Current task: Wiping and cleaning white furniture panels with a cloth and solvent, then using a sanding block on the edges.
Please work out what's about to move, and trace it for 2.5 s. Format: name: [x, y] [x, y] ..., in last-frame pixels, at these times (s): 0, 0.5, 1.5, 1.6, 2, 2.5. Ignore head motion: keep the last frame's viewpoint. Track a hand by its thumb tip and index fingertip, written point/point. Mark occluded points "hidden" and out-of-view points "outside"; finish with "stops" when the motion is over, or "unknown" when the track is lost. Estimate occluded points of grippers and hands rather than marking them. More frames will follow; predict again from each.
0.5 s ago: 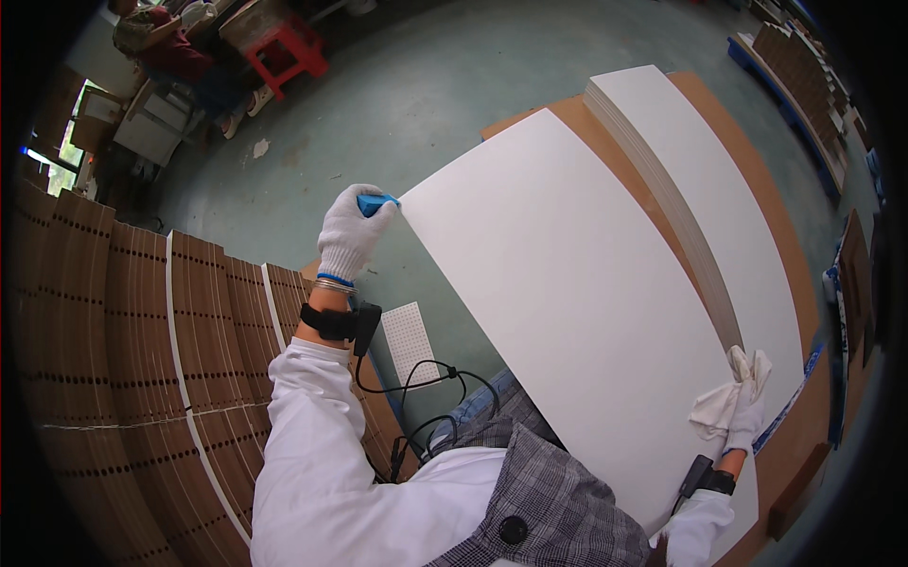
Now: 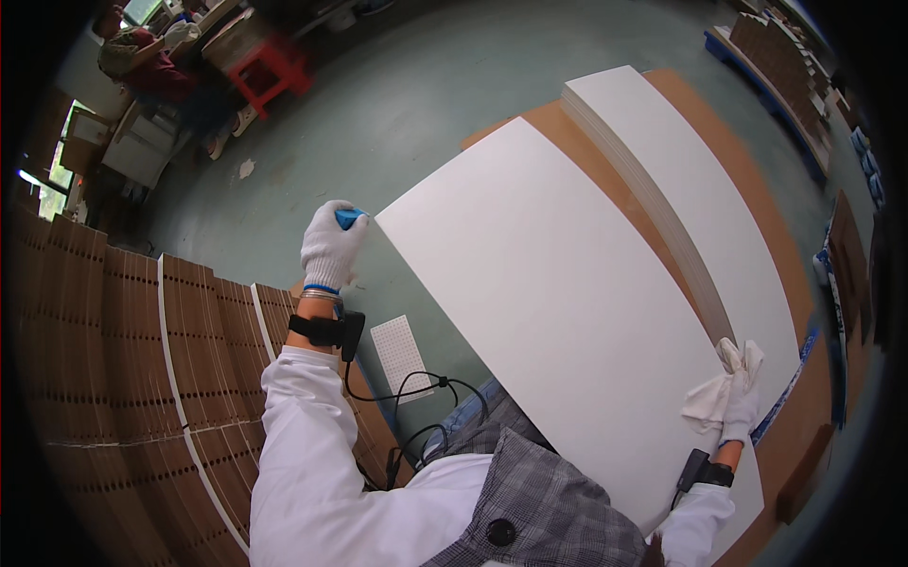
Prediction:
blue sanding block: [349, 218] [351, 198] [496, 81] [501, 88] [390, 79] [315, 307]
left hand: [362, 216]/[345, 204] [363, 198]/[346, 184] [498, 98]/[489, 79] [500, 102]/[492, 83] [396, 88]/[389, 65] [311, 312]/[299, 307]
right hand: [739, 368]/[746, 344] [738, 376]/[750, 360] [743, 384]/[756, 373] [743, 382]/[755, 375] [740, 385]/[756, 367] [749, 366]/[761, 338]

